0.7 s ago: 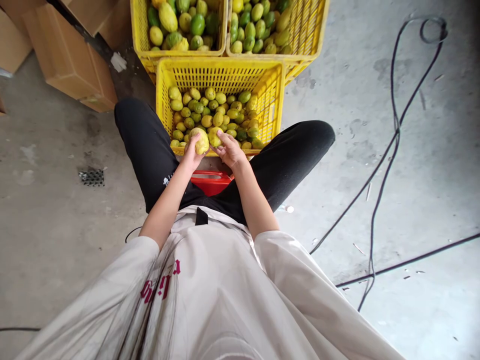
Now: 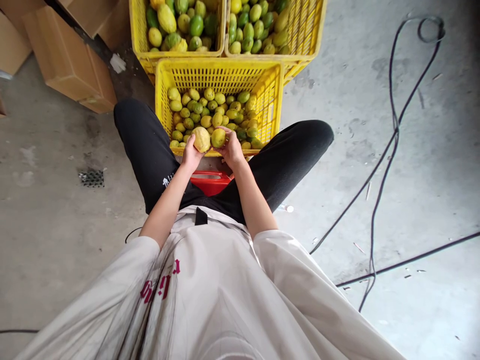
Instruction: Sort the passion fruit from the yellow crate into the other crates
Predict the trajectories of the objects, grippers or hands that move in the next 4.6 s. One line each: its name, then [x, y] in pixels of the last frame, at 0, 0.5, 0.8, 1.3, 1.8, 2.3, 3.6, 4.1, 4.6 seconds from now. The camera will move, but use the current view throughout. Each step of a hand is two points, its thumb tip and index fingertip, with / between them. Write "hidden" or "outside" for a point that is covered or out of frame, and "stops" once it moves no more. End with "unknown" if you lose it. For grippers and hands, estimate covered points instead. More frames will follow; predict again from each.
left hand: [193, 133]/[200, 129] [208, 135]/[203, 134] [202, 134]/[200, 135] [188, 133]/[197, 130] [198, 133]/[201, 135] [195, 131]/[203, 133] [194, 133]/[201, 135] [198, 131]/[200, 130] unknown
right hand: [222, 128]/[216, 128] [210, 132]/[218, 133] [209, 135]/[214, 136] [219, 133]/[221, 133] [210, 136]/[219, 137] [213, 134]/[217, 136] [223, 129]/[222, 132] [223, 128]/[222, 125] [219, 129]/[219, 130]

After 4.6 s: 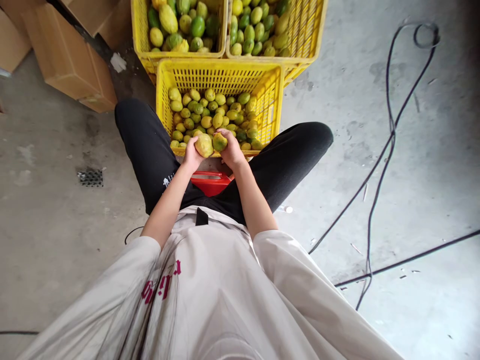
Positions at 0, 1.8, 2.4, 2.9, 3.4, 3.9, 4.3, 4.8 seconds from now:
round yellow passion fruit: hidden [198, 154] [182, 105] [164, 51] stops
right hand: [219, 129]/[220, 131] [215, 145]/[212, 146] [212, 146]/[213, 150] [211, 149]/[212, 155] [212, 148]/[213, 154] [213, 155]/[213, 161] stops

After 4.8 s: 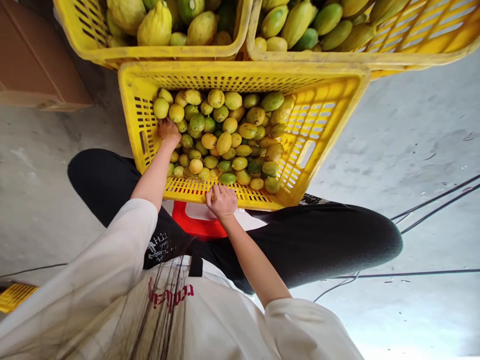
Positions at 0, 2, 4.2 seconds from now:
left hand: [182, 127]/[173, 120] [175, 133]/[170, 122] [200, 237]/[204, 238]
right hand: [210, 190]/[211, 194] [209, 188]/[210, 191] [222, 160]/[211, 162]

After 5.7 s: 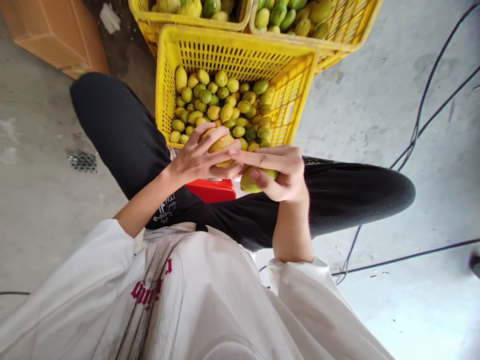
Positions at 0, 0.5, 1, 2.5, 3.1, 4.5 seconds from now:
large yellow passion fruit: [222, 149] [222, 150] [223, 152] [195, 122] [197, 109] [199, 119]
oval green passion fruit: [257, 180] [262, 180] [263, 180] [256, 128] [258, 126] [242, 125]
left hand: [229, 167]/[230, 165] [237, 157]/[229, 149] [237, 164]/[233, 158] [197, 100]/[204, 102] [179, 86]/[208, 98] [195, 100]/[202, 101]
right hand: [247, 169]/[222, 161] [252, 172]/[232, 173] [253, 177]/[232, 163] [262, 119]/[247, 124] [278, 121]/[256, 132] [258, 110]/[244, 110]

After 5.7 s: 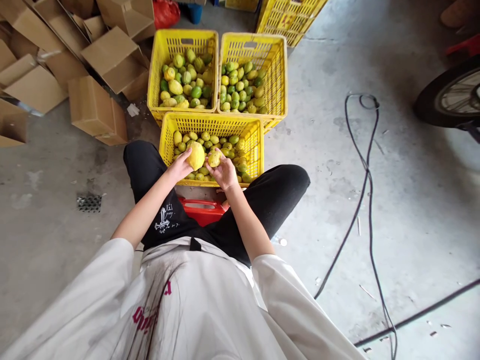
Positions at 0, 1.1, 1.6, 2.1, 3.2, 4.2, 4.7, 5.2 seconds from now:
left hand: [193, 146]/[198, 146] [192, 148]/[200, 148] [194, 150]/[202, 151] [185, 148]/[197, 148] [185, 144]/[196, 145] [185, 141]/[192, 145] [182, 142]/[194, 143] [187, 146]/[196, 146]

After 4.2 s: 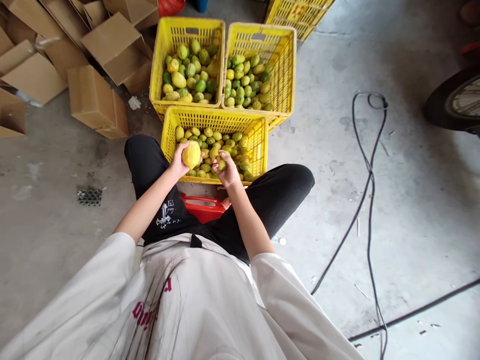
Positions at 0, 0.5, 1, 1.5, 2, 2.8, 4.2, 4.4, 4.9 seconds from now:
left hand: [188, 137]/[195, 142] [185, 138]/[197, 139] [189, 142]/[198, 142] [188, 146]/[200, 143] [191, 142]/[197, 147] [192, 139]/[199, 143] [197, 144]/[199, 146] [193, 146]/[198, 146] [201, 149]/[204, 151]
right hand: [218, 150]/[221, 152] [224, 151]/[221, 152] [217, 151]/[221, 154] [223, 156]/[222, 149] [217, 153]/[219, 150] [226, 147]/[221, 149] [223, 148]/[219, 152] [220, 151]/[219, 152] [209, 159]/[213, 155]

